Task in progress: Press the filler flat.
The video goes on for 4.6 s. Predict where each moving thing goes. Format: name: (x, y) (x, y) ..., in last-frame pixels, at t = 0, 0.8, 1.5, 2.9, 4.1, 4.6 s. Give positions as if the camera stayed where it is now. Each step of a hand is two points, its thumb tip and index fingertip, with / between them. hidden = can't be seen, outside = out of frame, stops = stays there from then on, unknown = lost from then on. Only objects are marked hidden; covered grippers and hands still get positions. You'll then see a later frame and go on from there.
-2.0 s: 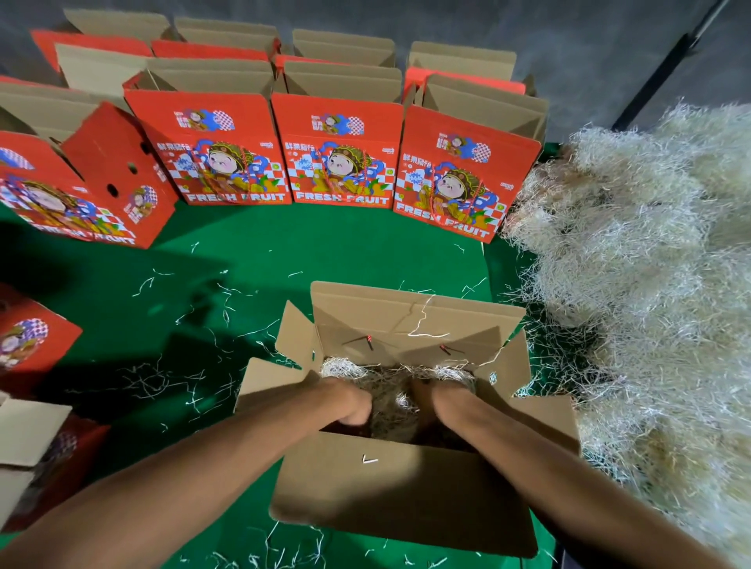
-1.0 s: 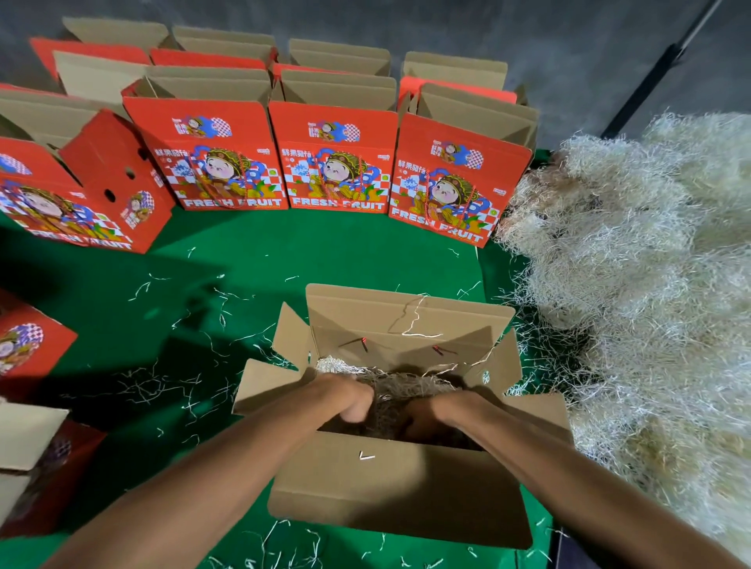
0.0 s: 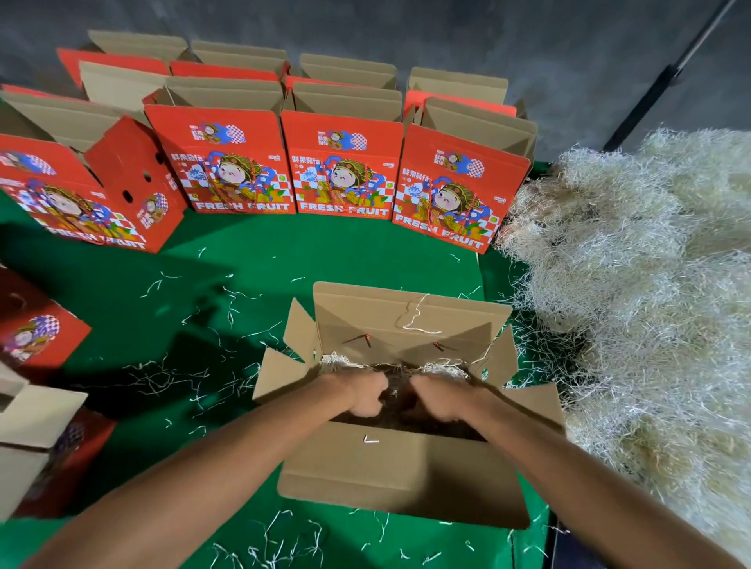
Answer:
clump of pale shredded paper filler: (397, 393) (395, 396) (392, 398) hidden (400, 407) (393, 420)
left hand: (372, 400)/(370, 401) (358, 380)/(362, 386) (342, 381)/(349, 372) unknown
right hand: (415, 404)/(412, 397) (439, 414)/(437, 425) (441, 391)/(428, 384) unknown

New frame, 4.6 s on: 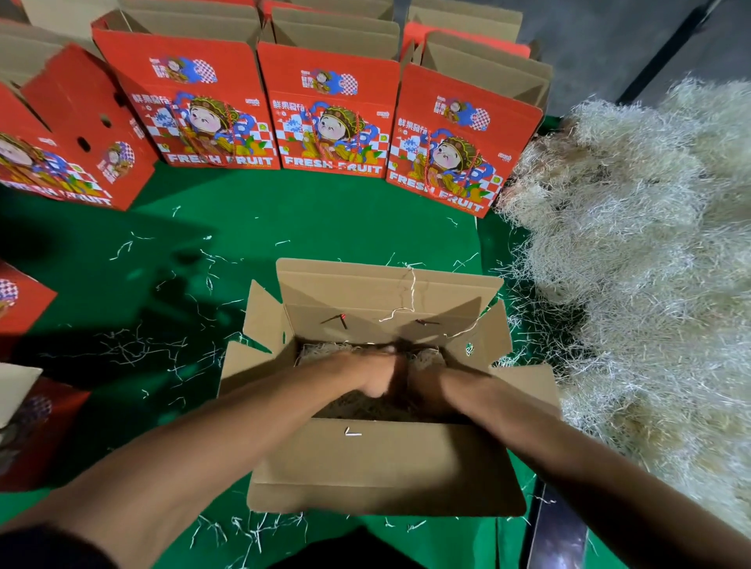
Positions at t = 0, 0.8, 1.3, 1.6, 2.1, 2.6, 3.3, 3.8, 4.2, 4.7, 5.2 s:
red printed cardboard fruit box: (387, 393) (387, 393) (387, 393) (387, 393) (381, 397) (380, 376) (383, 398) (381, 407) (381, 419) (382, 407) (379, 430)
left hand: (379, 378)/(395, 362) (377, 383)/(377, 377) (355, 372)/(361, 369) (343, 369)/(356, 346) (334, 374)/(348, 339) (325, 372)/(337, 346) (328, 390)/(326, 381) (321, 394)/(319, 389) (345, 389)/(349, 366) (368, 367)/(359, 358) (367, 359)/(358, 374)
right hand: (420, 405)/(415, 391) (417, 364)/(417, 361) (424, 390)/(426, 364) (408, 389)/(401, 381) (398, 382)/(383, 378) (410, 365)/(397, 360) (435, 404)/(430, 400) (428, 405)/(426, 402) (419, 400)/(401, 386) (378, 328)/(402, 328) (390, 329)/(398, 341)

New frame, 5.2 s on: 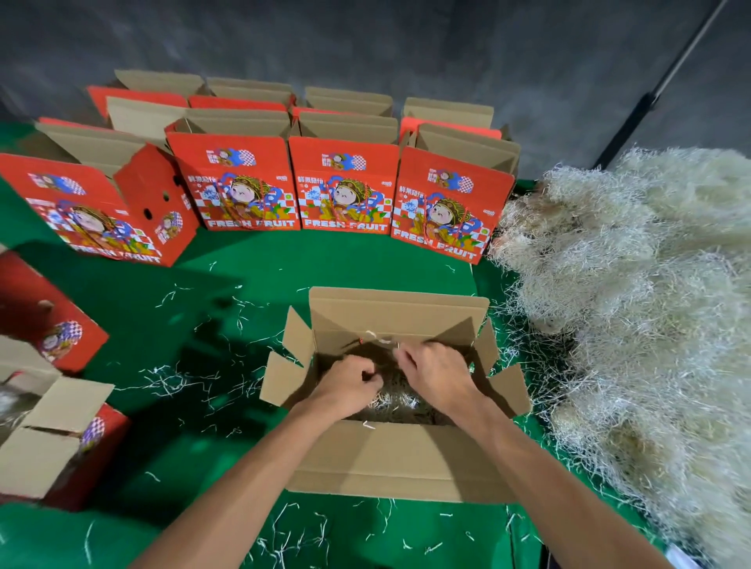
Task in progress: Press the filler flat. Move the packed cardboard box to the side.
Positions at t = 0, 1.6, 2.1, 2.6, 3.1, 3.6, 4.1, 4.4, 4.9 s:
red printed cardboard fruit box: (395, 399) (398, 430) (403, 435) (403, 432) (400, 426) (402, 434) (401, 387) stops
clump of pale shredded paper filler: (392, 404) (390, 400) (392, 393) (395, 419) (392, 408) (391, 407) (387, 398) stops
left hand: (381, 375)/(374, 389) (359, 407)/(356, 405) (375, 417)/(363, 427) (386, 400)/(373, 403) (341, 395)/(340, 397) (345, 423)/(339, 415) (350, 350)/(344, 360) (341, 348)/(332, 340) (312, 397)/(324, 402)
right hand: (400, 347)/(407, 360) (417, 414)/(415, 408) (397, 430)/(394, 423) (400, 405)/(394, 397) (429, 394)/(428, 390) (431, 431)/(435, 428) (431, 349)/(426, 341) (473, 334)/(470, 310) (495, 340)/(492, 317)

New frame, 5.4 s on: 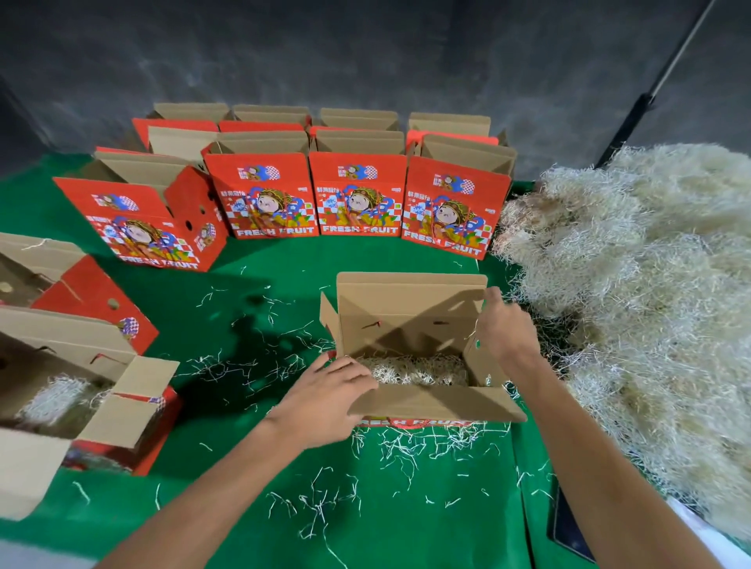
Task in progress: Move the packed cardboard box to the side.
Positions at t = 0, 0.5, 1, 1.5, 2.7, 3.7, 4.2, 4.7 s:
red printed cardboard fruit box: (417, 358) (368, 346) (292, 334) (224, 325) (124, 294) (113, 325) stops
red printed cardboard fruit box: (147, 216) (147, 216) (147, 216) (147, 216) (147, 216) (142, 217) (208, 242) (350, 298)
left hand: (367, 410)/(380, 381) (321, 333)/(314, 318) (187, 305)/(186, 294) (120, 304)/(124, 306) (88, 307)/(86, 309) (145, 201)/(157, 180) (221, 228)/(238, 227) (405, 307)/(410, 316)
right hand: (494, 318)/(494, 294) (438, 304)/(441, 312) (326, 288)/(328, 297) (229, 296)/(228, 296) (109, 284)/(112, 286) (199, 202)/(196, 205) (250, 210)/(252, 211) (417, 279)/(422, 282)

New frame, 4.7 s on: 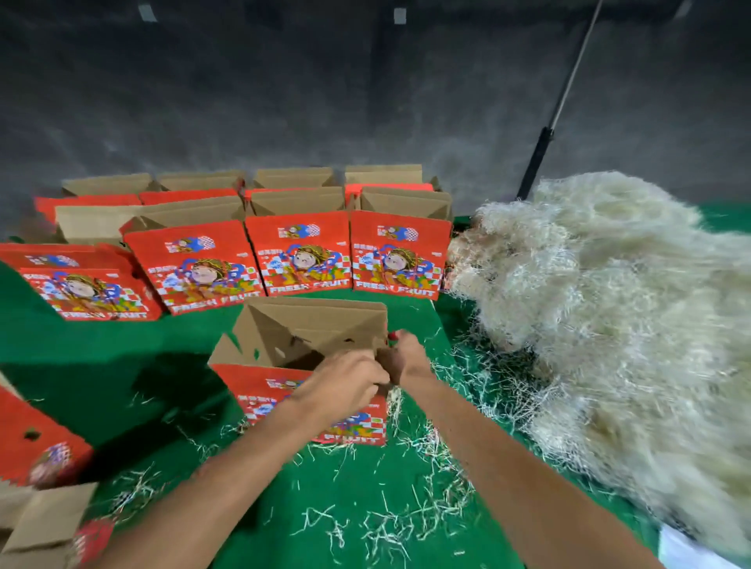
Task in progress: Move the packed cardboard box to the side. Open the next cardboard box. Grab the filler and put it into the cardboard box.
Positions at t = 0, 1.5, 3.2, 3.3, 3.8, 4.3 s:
red printed cardboard fruit box: (307, 375) hidden (422, 471) stops
clump of pale shredded paper filler: hidden (672, 251) (392, 261) (402, 270) (386, 372) (415, 450)
left hand: (368, 384)/(375, 392) (682, 268)/(676, 248) (377, 292)/(418, 314) (356, 284)/(389, 299) (363, 364)/(398, 373) (388, 430)/(359, 406)
right hand: (376, 345)/(383, 346) (671, 246)/(682, 216) (422, 211)/(417, 212) (451, 235)/(456, 226) (423, 374)/(412, 353) (437, 476)/(431, 455)

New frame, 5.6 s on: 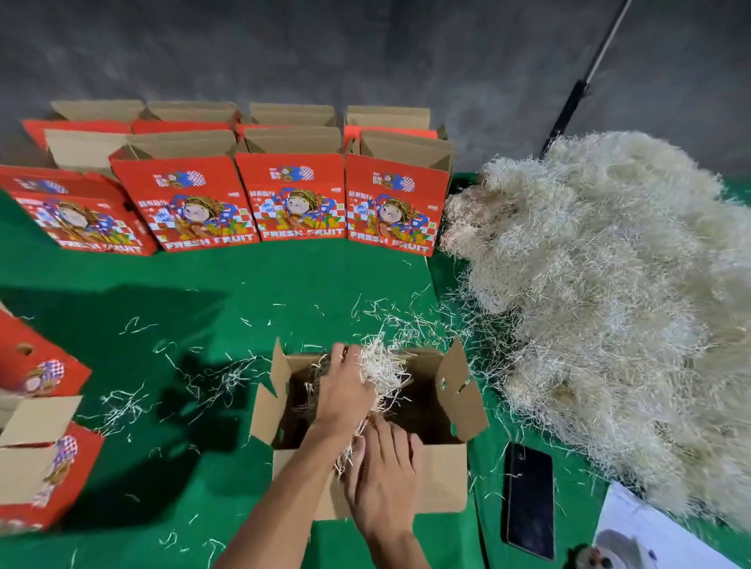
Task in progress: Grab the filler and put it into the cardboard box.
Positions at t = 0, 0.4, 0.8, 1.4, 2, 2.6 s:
red printed cardboard fruit box: (370, 428) (346, 396) stops
clump of pale shredded paper filler: (375, 378) (357, 346) (346, 354) (347, 349) (340, 343) (355, 365)
left hand: (363, 384)/(357, 349) (349, 350)/(345, 325) (326, 371)/(337, 367) (265, 331)/(272, 332) (336, 323)/(301, 327) (303, 314)/(299, 332)
right hand: (362, 442)/(363, 424) (332, 416)/(341, 390) (366, 344)/(369, 345) (445, 315)/(429, 345) (351, 334)/(354, 333) (415, 326)/(401, 349)

